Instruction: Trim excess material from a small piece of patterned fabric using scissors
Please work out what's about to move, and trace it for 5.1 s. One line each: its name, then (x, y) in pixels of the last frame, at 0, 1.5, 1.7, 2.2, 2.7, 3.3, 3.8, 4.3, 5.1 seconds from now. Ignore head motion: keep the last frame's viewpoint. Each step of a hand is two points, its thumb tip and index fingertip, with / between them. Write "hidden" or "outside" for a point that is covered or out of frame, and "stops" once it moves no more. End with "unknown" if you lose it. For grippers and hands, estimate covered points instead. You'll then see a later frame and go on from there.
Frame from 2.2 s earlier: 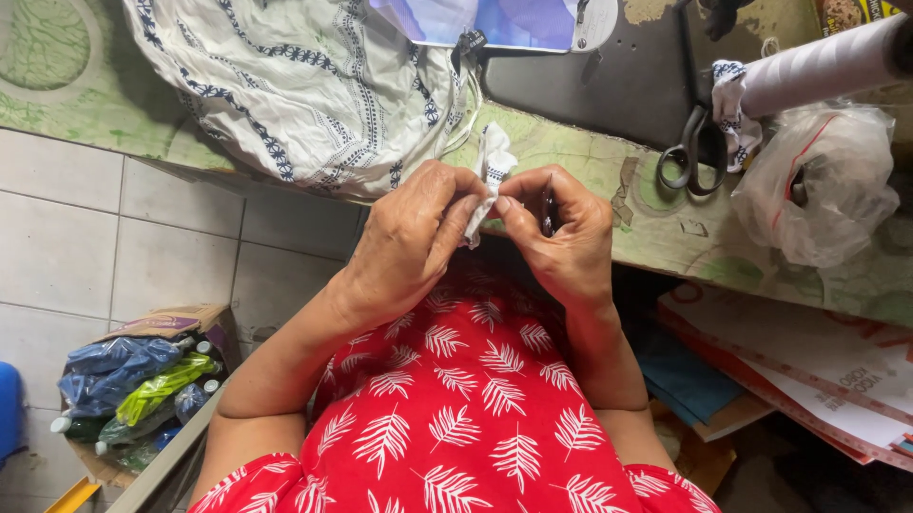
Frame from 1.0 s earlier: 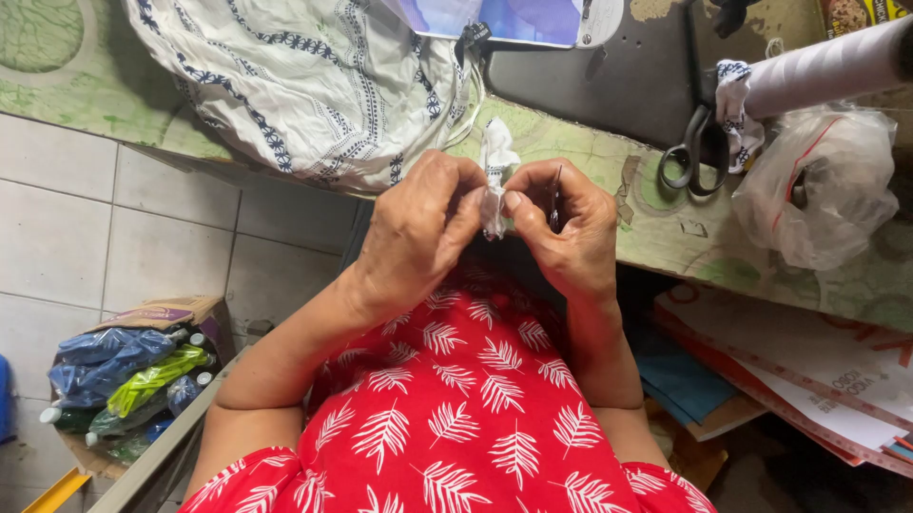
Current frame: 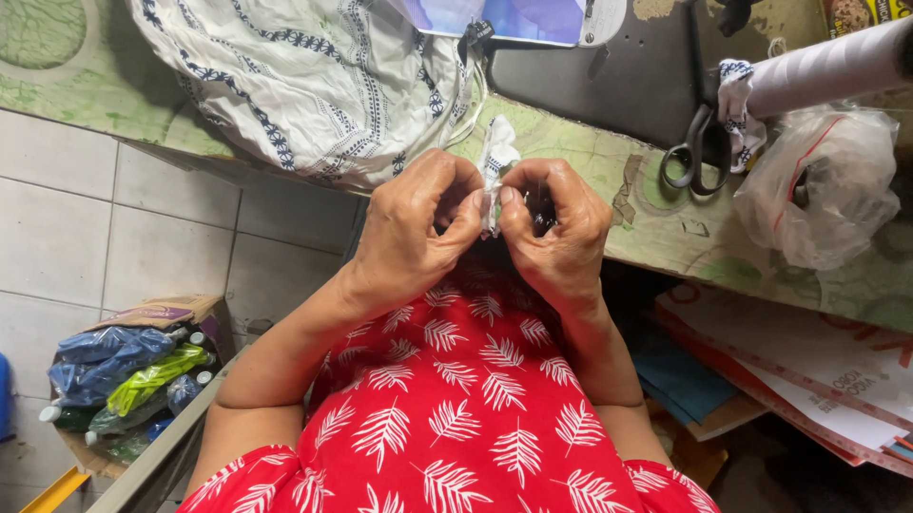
small white fabric piece with navy pattern: (495, 172) (513, 195) (523, 198) (493, 188) (478, 180) (478, 211) (496, 183) (498, 181) (515, 185)
purple thread snips: (541, 208) (562, 231) (565, 229) (573, 178) (584, 161) (599, 179) (563, 196) (556, 208) (576, 213)
left hand: (482, 190)/(478, 192) (521, 194)/(547, 160) (531, 196)/(516, 177) (497, 167)/(489, 162) (486, 179)/(475, 174) (475, 176)/(481, 190) (505, 179)/(501, 166) (513, 189)/(507, 164) (512, 189)/(495, 110)
right hand: (511, 186)/(509, 185) (518, 226)/(541, 206) (519, 223)/(548, 200) (515, 175)/(536, 150) (523, 163)/(537, 149) (547, 180)/(547, 172) (508, 214)/(516, 203) (503, 209)/(513, 191) (518, 207)/(538, 193)

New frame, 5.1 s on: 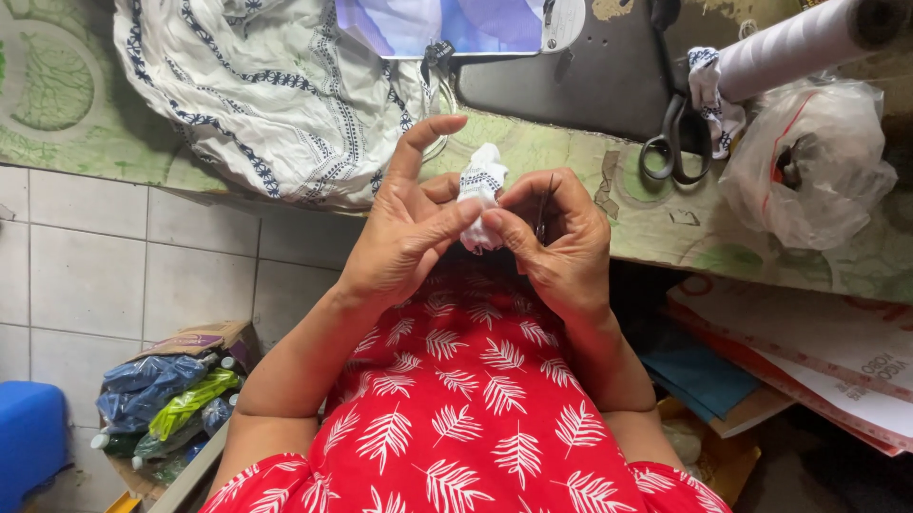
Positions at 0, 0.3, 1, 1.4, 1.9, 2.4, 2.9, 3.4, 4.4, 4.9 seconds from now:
small white fabric piece with navy pattern: (481, 192) (467, 195) (430, 150) (419, 138) (447, 151) (450, 156) (453, 150) (455, 154) (457, 166) (454, 171)
purple thread snips: (544, 214) (537, 215) (543, 145) stops
large black scissors: (676, 107) (676, 107) (676, 107) (674, 110) (604, 231) (511, 259) (507, 258) (499, 254) (525, 260) (523, 259)
left hand: (475, 196)/(454, 123) (473, 189)/(472, 166) (438, 167)/(440, 145) (420, 157)/(436, 122) (455, 166)/(459, 119) (481, 195)/(467, 126) (486, 204)/(460, 110) (488, 218)/(471, 112) (475, 179)/(490, 138) (489, 204)/(485, 125)
right hand: (487, 212)/(506, 198) (488, 223)/(508, 199) (649, 152)/(658, 127) (672, 159)/(684, 142) (589, 303)/(591, 299) (519, 328)/(517, 323) (509, 321)/(517, 322) (497, 323)/(510, 326) (519, 325)/(538, 324) (516, 315)/(541, 316)

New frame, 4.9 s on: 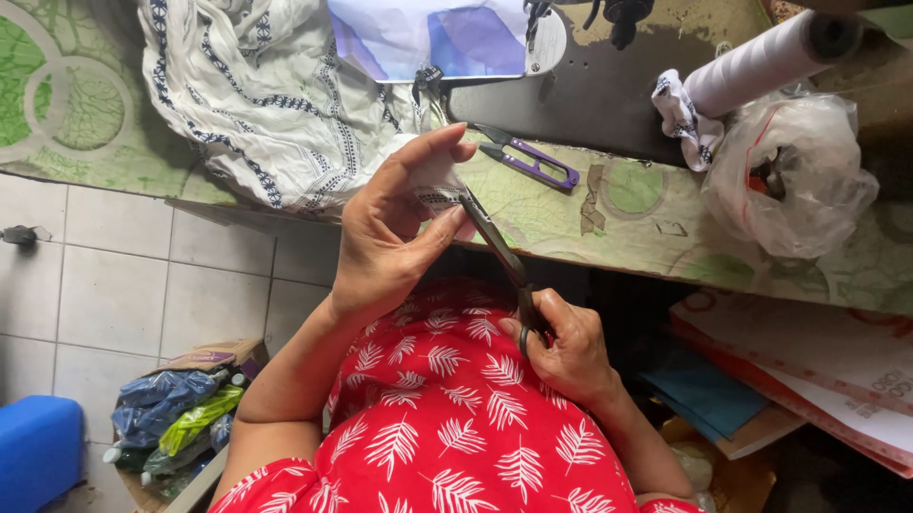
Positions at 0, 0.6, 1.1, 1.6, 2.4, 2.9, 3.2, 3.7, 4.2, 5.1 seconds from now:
small white fabric piece with navy pattern: (432, 177) (426, 179) (422, 178) (420, 169) (422, 173) (423, 182) (412, 186) (417, 240) (433, 307) (351, 365)
large black scissors: (512, 268) (507, 267) (507, 269) (502, 270) (496, 266) (493, 266) (488, 266) (514, 287) (509, 328) (494, 328)
left hand: (466, 208)/(459, 134) (467, 223)/(448, 138) (460, 217)/(443, 145) (465, 229)/(437, 137) (466, 234)/(439, 146) (456, 220)/(438, 153) (446, 218)/(424, 151) (391, 216)/(383, 189) (413, 282)/(415, 247) (376, 370)/(360, 329)
right hand: (506, 322)/(531, 324) (505, 324)/(532, 325) (506, 328)/(534, 328) (500, 325)/(523, 327) (492, 325)/(513, 326) (484, 324)/(510, 323) (483, 324)/(500, 324) (518, 344)/(531, 339) (531, 379)/(538, 374) (506, 384)/(514, 383)

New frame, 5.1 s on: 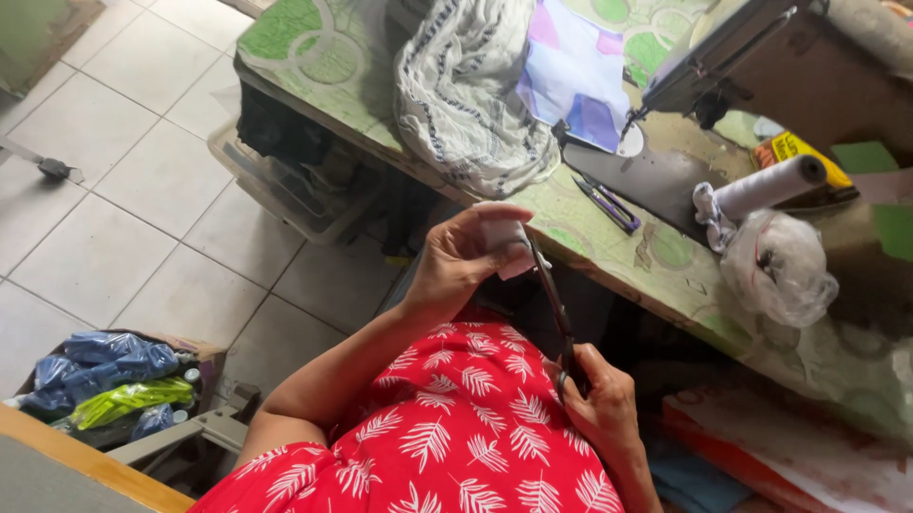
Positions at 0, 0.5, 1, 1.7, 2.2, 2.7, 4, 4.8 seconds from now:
small white fabric piece with navy pattern: (506, 245) (508, 232) (525, 241) (529, 240) (528, 239) (526, 244) (529, 247) (529, 239)
large black scissors: (558, 313) (550, 324) (553, 328) (549, 336) (543, 335) (543, 327) stops
left hand: (527, 252)/(528, 217) (537, 262)/(522, 204) (546, 278)/(534, 206) (543, 269)/(537, 211) (545, 272)/(536, 209) stops
right hand: (554, 368)/(561, 368) (559, 380)/(562, 372) (552, 377)/(566, 372) (553, 384)/(562, 379) (542, 380)/(554, 378) (537, 371)/(552, 368) (530, 379)/(542, 379) (531, 372)/(540, 373)

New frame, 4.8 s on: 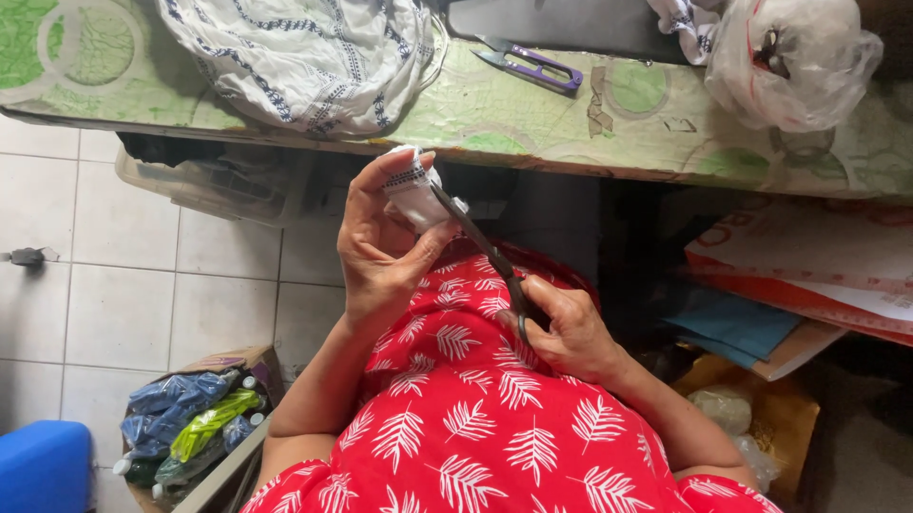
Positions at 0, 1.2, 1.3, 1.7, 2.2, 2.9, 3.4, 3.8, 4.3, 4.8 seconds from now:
small white fabric piece with navy pattern: (414, 191) (406, 195) (410, 197) (420, 182) (427, 183) (464, 236) (457, 223) (450, 221) (440, 197) (431, 183)
large black scissors: (496, 259) (487, 263) (488, 262) (494, 262) (489, 258) (517, 265) (529, 273) stops
left hand: (457, 228)/(402, 158) (420, 218)/(402, 155) (430, 218)/(399, 151) (449, 211)/(400, 142) (456, 212)/(400, 149) (418, 227)/(430, 215) (440, 211)/(451, 207) (445, 214)/(452, 214) (460, 218)/(444, 174) (462, 217)/(417, 142)
right hand: (502, 316)/(513, 312) (495, 318)/(507, 308) (497, 314)/(508, 306) (505, 317)/(516, 308) (496, 310)/(512, 308) (534, 314)/(544, 308) (543, 324)/(562, 319) (545, 321)/(557, 316) (541, 318)/(552, 315) (538, 318)/(549, 312)

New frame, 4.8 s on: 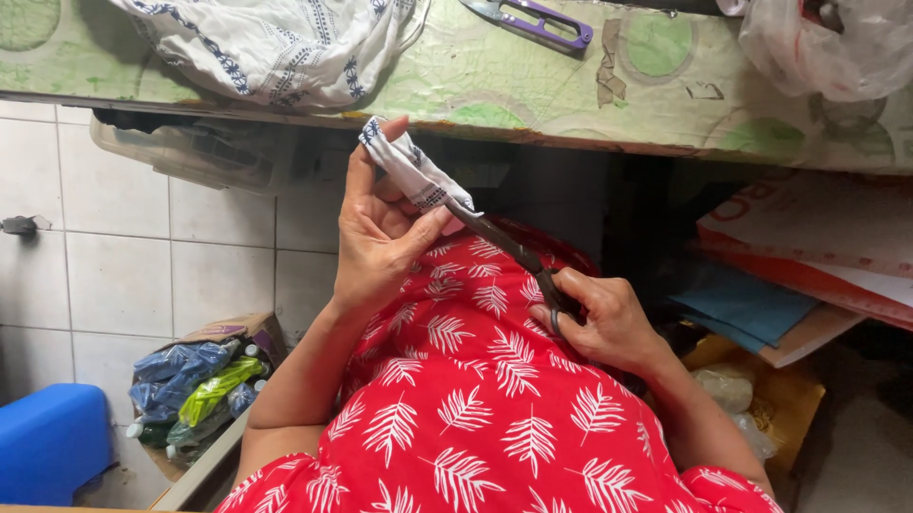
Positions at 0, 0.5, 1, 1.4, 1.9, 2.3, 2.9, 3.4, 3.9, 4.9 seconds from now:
small white fabric piece with navy pattern: (414, 171) (415, 172) (419, 171) (420, 173) (421, 173) (421, 174) (449, 207) (426, 194) (416, 189) (407, 178)
left hand: (449, 210)/(396, 123) (450, 220)/(396, 127) (446, 215)/(403, 129) (448, 215)/(403, 129) (447, 208)/(407, 128) (447, 209)/(409, 132) (433, 193)/(446, 183) (424, 185)/(422, 183) (441, 203)/(432, 189) (440, 209)/(421, 180)
right hand: (535, 310)/(548, 305) (520, 307)/(540, 303) (522, 306)/(539, 302) (519, 307)/(533, 303) (515, 302)/(529, 296) (515, 303)/(528, 299) (540, 309)/(552, 305) (536, 309)/(547, 305) (535, 307)/(547, 301) (528, 300)/(544, 296)

